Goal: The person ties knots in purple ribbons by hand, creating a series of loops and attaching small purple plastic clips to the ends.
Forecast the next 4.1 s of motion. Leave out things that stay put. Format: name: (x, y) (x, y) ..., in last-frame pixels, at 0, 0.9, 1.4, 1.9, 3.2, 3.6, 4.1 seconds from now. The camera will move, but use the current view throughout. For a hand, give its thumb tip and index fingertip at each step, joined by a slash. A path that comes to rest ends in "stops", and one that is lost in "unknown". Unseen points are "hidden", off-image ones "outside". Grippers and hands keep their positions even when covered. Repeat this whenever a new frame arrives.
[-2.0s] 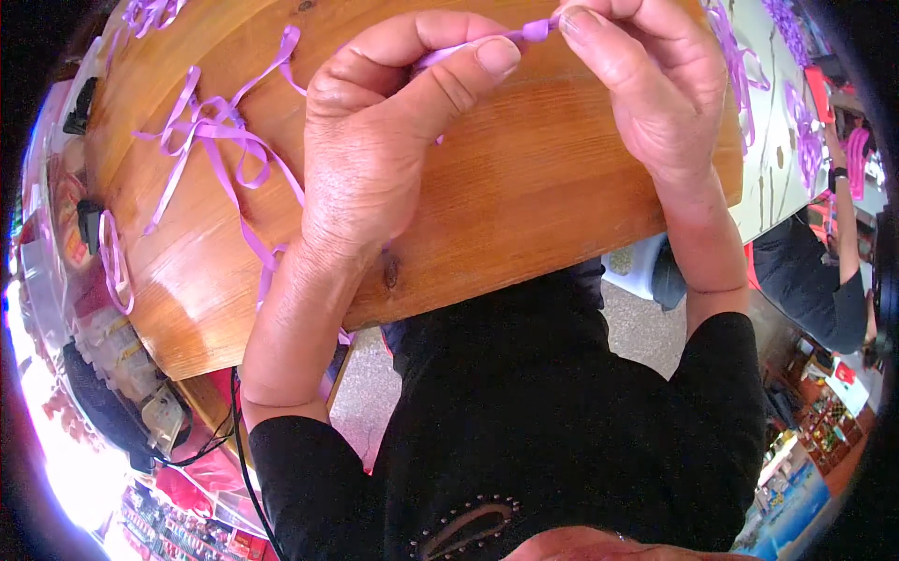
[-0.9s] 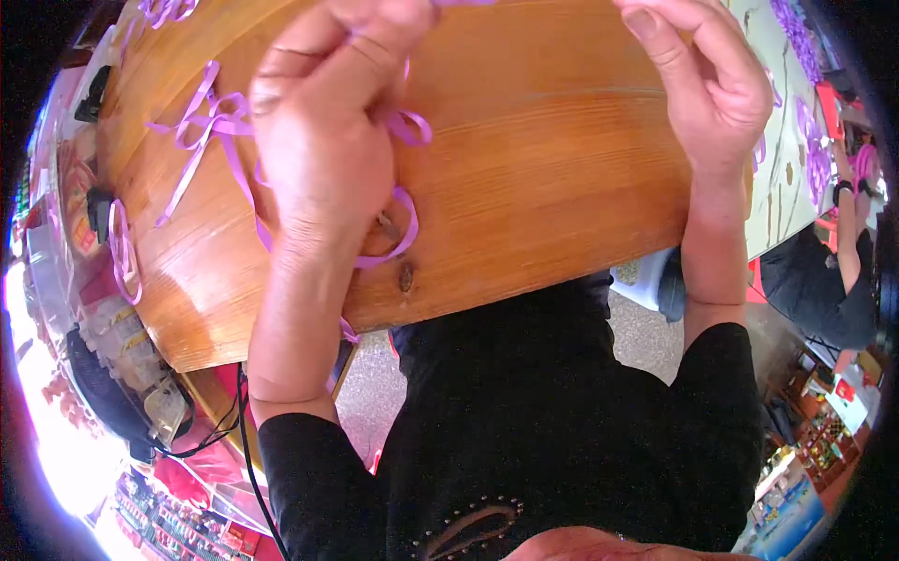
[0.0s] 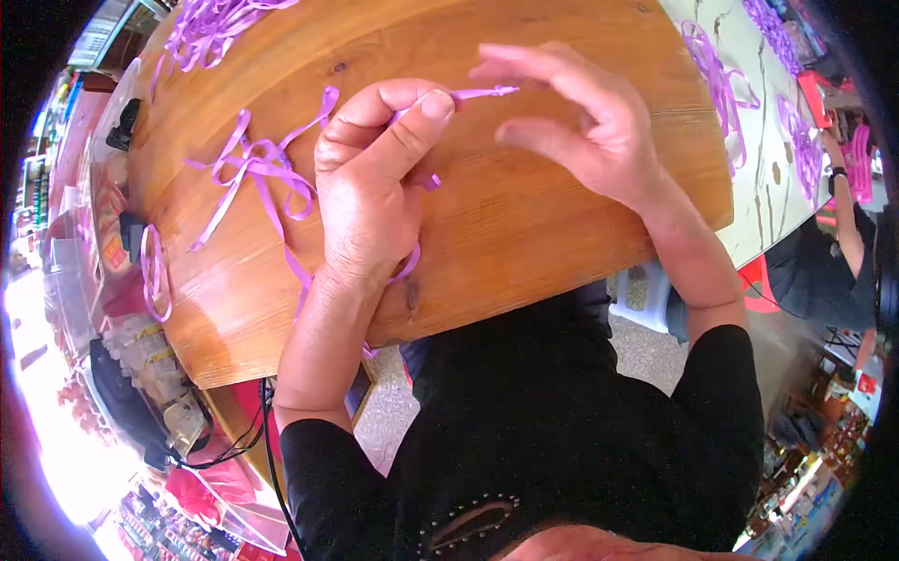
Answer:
purple ribbon with plastic clips: (473, 93) (389, 70) (463, 96) (477, 118) (474, 99) (461, 94) (468, 97)
left hand: (431, 93)/(432, 91) (339, 79)/(335, 77) (425, 103)/(421, 96) (445, 99)/(442, 86) (474, 111)/(472, 93) (449, 119)/(453, 107) (448, 104)/(459, 99)
right hand: (505, 136)/(487, 57) (633, 97)/(636, 90) (531, 116)/(516, 57) (516, 155)/(482, 132) (529, 131)/(512, 113) (509, 109)/(485, 89) (511, 95)/(499, 82)

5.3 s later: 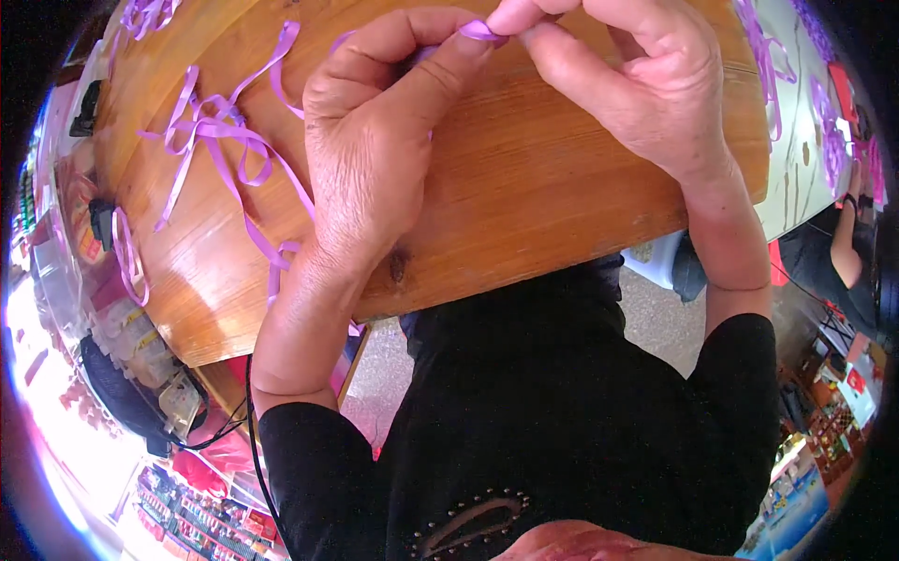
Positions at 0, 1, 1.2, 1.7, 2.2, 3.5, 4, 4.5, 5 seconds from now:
purple ribbon with plastic clips: (479, 31) (471, 30) (480, 34) (486, 24) (482, 31) (493, 29) (497, 36) (510, 33) (496, 25)
left hand: (458, 52)/(455, 32) (450, 38)/(451, 22) (456, 43)/(455, 24) (452, 36)/(458, 21) (447, 34)/(457, 25) (460, 46)/(459, 31) (463, 59)/(459, 38) (448, 46)/(458, 24) (471, 52)/(484, 25)
right hand: (559, 33)/(533, 18) (534, 38)/(538, 10) (549, 51)/(552, 25) (535, 49)/(518, 28) (536, 19)/outside (552, 39)/(555, 19) (550, 38)/(551, 16) (552, 30)/(542, 5) (556, 43)/(539, 16)

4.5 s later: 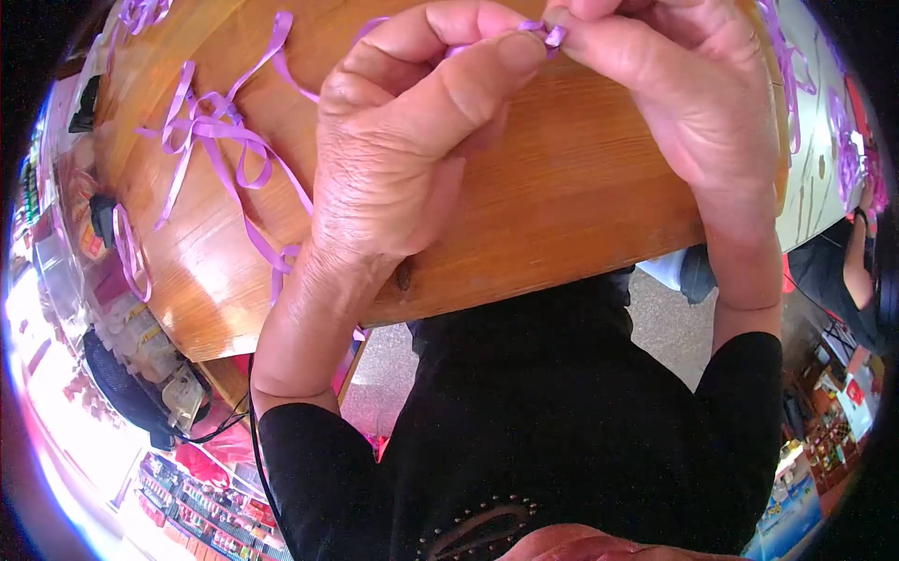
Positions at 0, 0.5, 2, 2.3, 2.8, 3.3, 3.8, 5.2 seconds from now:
purple ribbon with plastic clips: (542, 31) (528, 21) (522, 28) (516, 19) (503, 9) (469, 177) (360, 95) (356, 60)
left hand: (471, 42)/(482, 16) (498, 51)/(511, 19) (480, 39)/(474, 16) (452, 33)/(454, 15) (441, 18)/(437, 4) unknown
right hand: (589, 32)/(580, 3) (596, 48)/(581, 16) (596, 39)/outside (604, 42)/(610, 12) (590, 38)/outside (470, 213)/(406, 109) (688, 35)/outside (718, 63)/(709, 42)

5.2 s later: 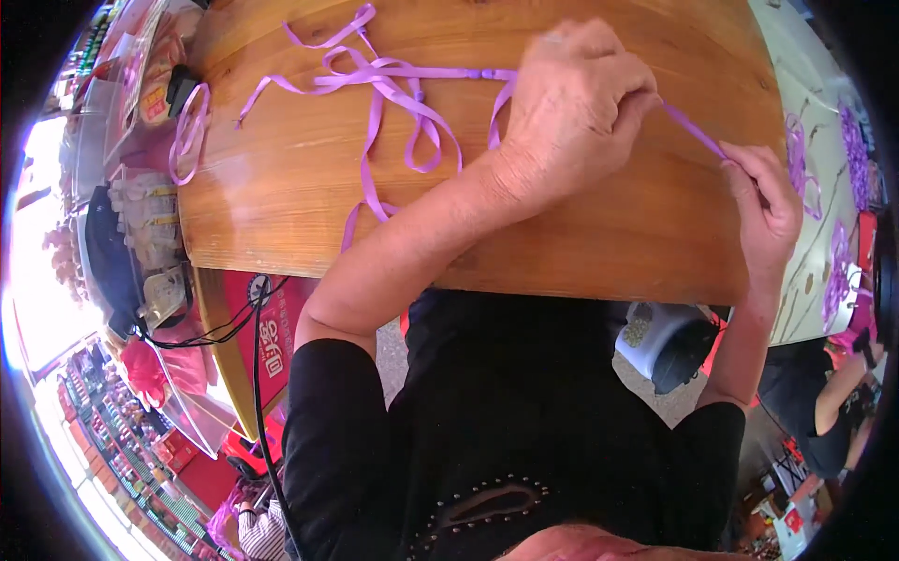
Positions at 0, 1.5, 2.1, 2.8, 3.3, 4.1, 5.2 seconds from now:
purple ribbon with plastic clips: (492, 74) (653, 113) (673, 114) (653, 99) (652, 117) (653, 100) (676, 112)
left hand: (636, 93)/(646, 79) (637, 121)/(637, 115) (651, 107)/(649, 91) (656, 118)/(653, 107) (646, 115)/(641, 113) (647, 107)/(640, 106) (642, 102)/(649, 97)
right hand: (731, 162)/(728, 146) (696, 138)/(697, 117) (687, 146)/(676, 120) (666, 130)/(676, 106) (689, 134)/(687, 104) (682, 129)/(695, 107) (712, 142)/(725, 141)

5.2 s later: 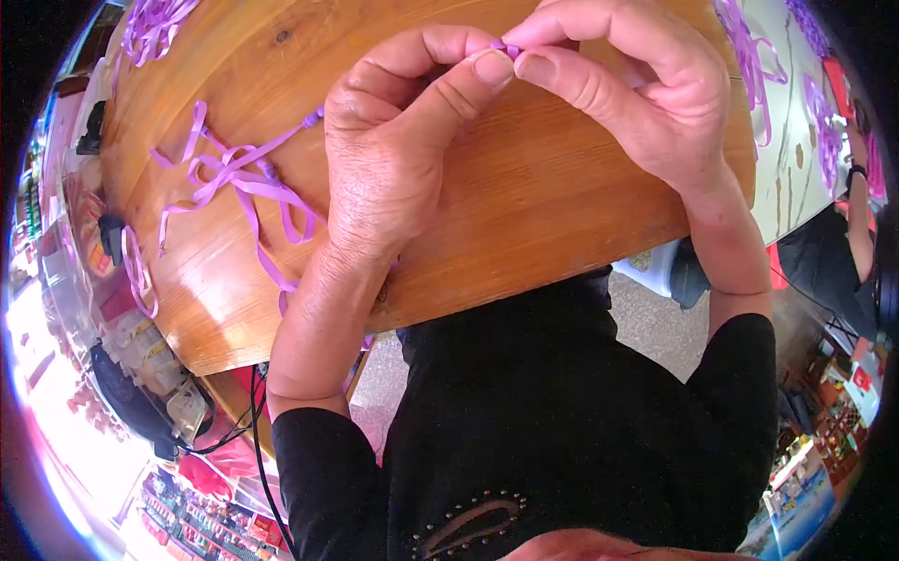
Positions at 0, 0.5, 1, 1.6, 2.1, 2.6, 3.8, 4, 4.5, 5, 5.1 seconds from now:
purple ribbon with plastic clips: (506, 49) (517, 53) (514, 51) (497, 45) (498, 60) outside (325, 210) (316, 218) outside outside (288, 18)
left hand: (473, 55)/(485, 41) (490, 77)/(497, 48) (485, 77)/(484, 52) (456, 71)/(459, 54) (472, 63)/(472, 56) (426, 45)/(421, 25) (604, 201)/(559, 165) (576, 210)/(532, 181) (103, 264)/(118, 233) (96, 252)/(107, 231) (103, 263)/(108, 247)
right hand: (559, 72)/(571, 63) (596, 77)/(599, 81) (564, 34)/outside (571, 32)/(567, 11) (545, 57)/(532, 23) unknown

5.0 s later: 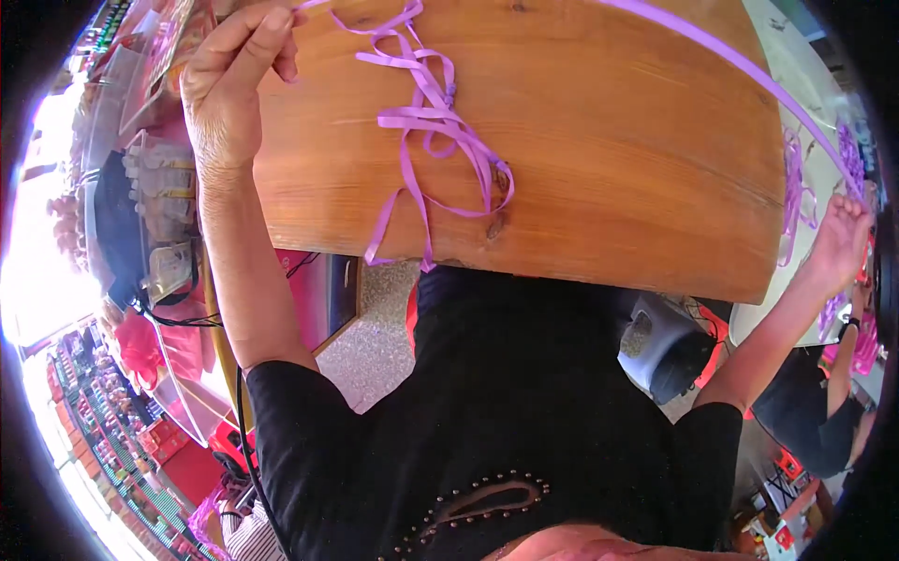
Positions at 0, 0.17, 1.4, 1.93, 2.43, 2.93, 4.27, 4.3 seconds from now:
purple ribbon with plastic clips: (632, 7) (562, 4) (633, 123) (641, 120) (640, 105) (642, 115) stops
left hand: (279, 13)/(296, 11) (256, 35)/(268, 30) (621, 69)/(621, 64) (622, 99)/(624, 98) (627, 112)/(629, 110) (632, 122)/(629, 118) (626, 131)/(634, 119) (624, 131)/(632, 118)
right hand: (866, 221)/(861, 213) (865, 228)/(861, 220) (669, 89)/(670, 54) (661, 112)/(664, 84) (652, 120)/(653, 96) (651, 121)/(654, 104) (648, 142)/(652, 86) (645, 142)/(650, 88)

